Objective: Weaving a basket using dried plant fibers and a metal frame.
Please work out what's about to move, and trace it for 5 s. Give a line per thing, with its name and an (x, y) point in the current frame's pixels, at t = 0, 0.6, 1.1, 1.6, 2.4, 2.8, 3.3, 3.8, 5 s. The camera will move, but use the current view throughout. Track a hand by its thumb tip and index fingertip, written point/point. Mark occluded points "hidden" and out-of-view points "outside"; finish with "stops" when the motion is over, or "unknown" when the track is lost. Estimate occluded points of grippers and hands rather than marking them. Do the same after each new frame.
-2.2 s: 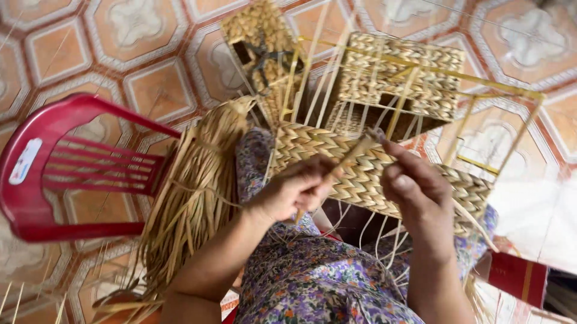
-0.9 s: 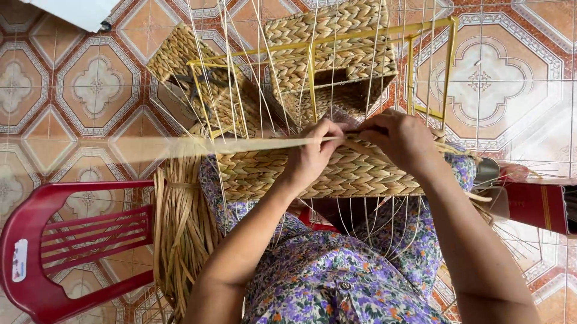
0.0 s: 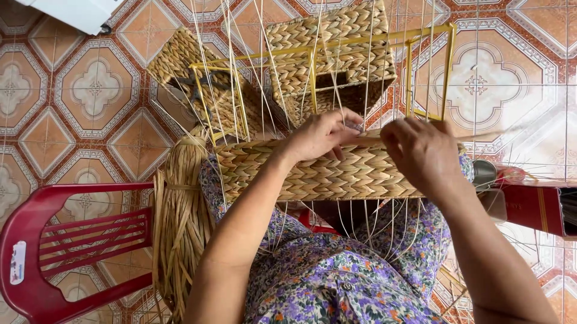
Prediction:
partly woven basket on yellow metal frame: (332, 151) (326, 153) (331, 155) (326, 155) (324, 156) (325, 155) (324, 157) (334, 153) (321, 155)
long dried fiber strand: (374, 138) (365, 96) (394, 140) (434, 131) (413, 115) (417, 123) (467, 96) (440, 152) (406, 142)
left hand: (353, 135)/(354, 128) (346, 127)/(350, 126) (365, 129)/(370, 131) (369, 140)/(375, 126) (364, 130)/(370, 124) (368, 132)/(368, 133) (367, 130)/(364, 132) (373, 133)/(371, 140) (381, 128)/(383, 125)
right hand: (380, 141)/(386, 140) (371, 119)/(371, 114) (413, 138)/(423, 134) (380, 147)/(383, 138) (426, 84)/(423, 88) (485, 112)/(466, 121) (438, 142)/(417, 132) (445, 135)/(451, 119) (435, 163)/(424, 162)

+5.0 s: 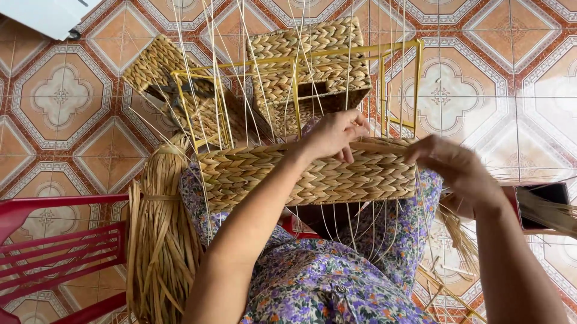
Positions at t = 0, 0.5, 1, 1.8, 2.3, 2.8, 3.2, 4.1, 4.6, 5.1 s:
long dried fiber strand: (388, 142) (377, 108) (398, 131) (407, 129) (424, 119) (425, 117) (401, 132) (408, 133) (394, 139) (406, 134)
left hand: (364, 130)/(366, 126) (366, 130)/(364, 129) (376, 129)/(377, 130) (382, 131)/(381, 131) (373, 132)/(375, 118) (377, 125)/(375, 128) (383, 128)/(380, 131) (391, 135)/(388, 119) (382, 128)/(381, 125) (393, 126)/(393, 129)
right hand: (415, 162)/(405, 161) (386, 121)/(382, 122) (411, 135)/(425, 135) (425, 124)/(430, 119) (398, 107)/(396, 100) (460, 119)/(433, 125) (438, 131)/(415, 124) (423, 133)/(425, 128) (403, 122)/(403, 123) (421, 137)/(436, 136)

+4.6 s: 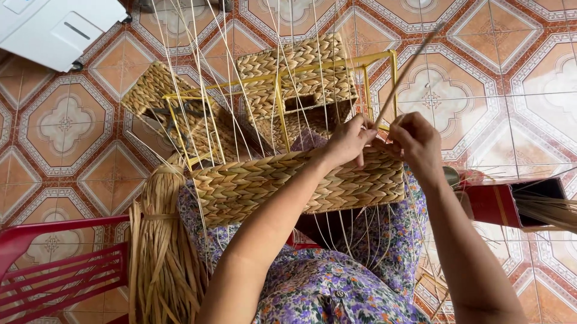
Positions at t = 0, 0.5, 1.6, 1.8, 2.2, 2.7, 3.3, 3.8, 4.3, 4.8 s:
long dried fiber strand: (386, 144) (398, 138) (406, 171) (406, 171) (406, 171) (406, 171) (406, 171) (406, 171) hidden hidden
long dried fiber strand: hidden hidden (127, 211) (136, 208) (104, 191) (354, 197) (415, 140) (476, 161) (466, 160) (423, 153)
left hand: (374, 133)/(373, 131) (384, 131)/(385, 133) (125, 220)/(126, 219) (135, 216)/(133, 219) (116, 195)/(112, 196) (342, 206)/(350, 230) (376, 138)/(371, 133) (369, 142)/(364, 139) (371, 134)/(366, 128) (382, 138)/(385, 137)
right hand: (393, 127)/(394, 128) (413, 140)/(427, 139) unknown

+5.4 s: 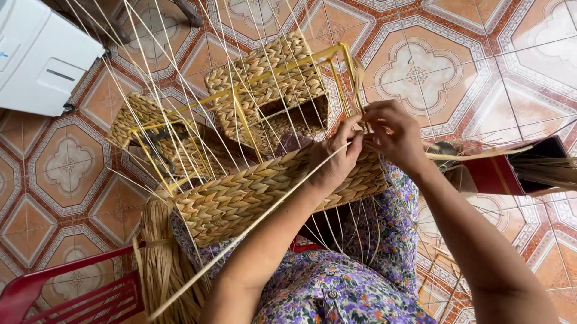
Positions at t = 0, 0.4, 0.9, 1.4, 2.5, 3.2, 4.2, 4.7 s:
partly woven basket on yellow metal frame: (272, 171) (276, 170) (276, 165) (276, 165) (276, 168) (276, 170) (287, 169) (290, 169)
long dried fiber strand: (359, 90) (360, 96) (369, 95) (378, 89) hidden hidden hidden hidden
long dried fiber strand: (446, 157) (394, 161) (387, 158) (395, 157) (404, 166) (403, 170) (412, 169) (412, 169)
left hand: (362, 136)/(357, 121) (365, 132)/(363, 131) (360, 131)/(360, 133) (357, 131)/(359, 126) (350, 144)/(356, 127) (352, 144)/(359, 134) (310, 173)/(317, 168) (286, 182)/(293, 174)
right hand: (372, 122)/(369, 117) (375, 125)/(372, 122) (387, 128)/(391, 125) (399, 110)/(393, 114) (460, 70)/(458, 69) (400, 143)/(393, 145) outside/(576, 215) (475, 235)/(494, 236)

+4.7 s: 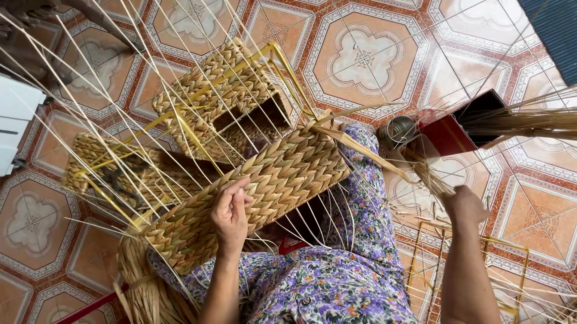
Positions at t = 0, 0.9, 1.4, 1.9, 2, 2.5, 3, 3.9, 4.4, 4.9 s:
partly woven basket on yellow metal frame: (239, 178) (225, 185) (223, 186) (223, 186) (223, 186) (223, 186) (223, 186) (223, 186) (223, 186) (227, 180)
thin pale string: hidden hidden hidden (270, 215) (266, 210) (258, 210) (241, 207) (333, 101) (335, 80) hidden
left hand: (242, 191)/(246, 182) (242, 193)/(247, 184) (348, 244)/(350, 222) (183, 228)/(200, 214) (207, 214)/(224, 201) (235, 208)/(249, 185) (182, 197)/(206, 186) (255, 126)/(250, 108) (266, 125)/(270, 114) (314, 91)/(323, 74)
right hand: (442, 191)/(459, 188) (543, 199)/(544, 198) (354, 239)/(363, 231) (353, 165)/(336, 164) (315, 190)/(306, 198) (270, 229)/(281, 237) (294, 214)/(301, 217) unknown

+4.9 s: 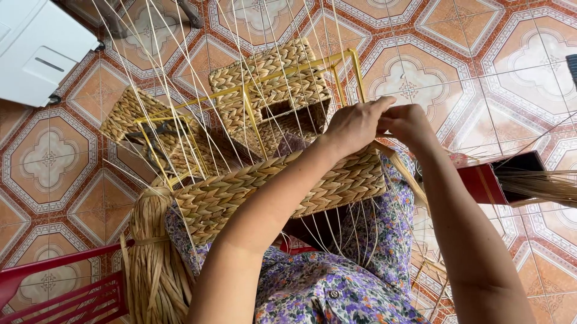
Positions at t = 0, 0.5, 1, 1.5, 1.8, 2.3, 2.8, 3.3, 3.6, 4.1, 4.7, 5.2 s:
long dried fiber strand: (406, 173) (406, 173) (406, 173) (407, 171) (382, 128) (375, 127) (369, 125) (368, 127) (371, 124) (374, 124) (394, 114) (354, 147)
left hand: (378, 109)/(391, 96) (375, 116)/(382, 101) (383, 110)/(381, 109) (384, 121)/(378, 119) (384, 118)/(378, 114) (366, 122)/(366, 109) (353, 128)/(355, 129) (355, 124)/(359, 123) (362, 122)/(357, 123) (351, 112)/(353, 110) (362, 132)/(365, 129) (329, 198)/(340, 171)
right hand: (378, 121)/(379, 121) (384, 127)/(380, 122) (391, 129)/(392, 126) (385, 143)/(386, 140) (384, 132)/(380, 126) (371, 127)/(376, 119) (372, 129)/(374, 114) (373, 129)/(371, 123) (371, 125)/(372, 124) (370, 121)/(367, 121) (375, 127)/(379, 120) (370, 129)/(372, 123)

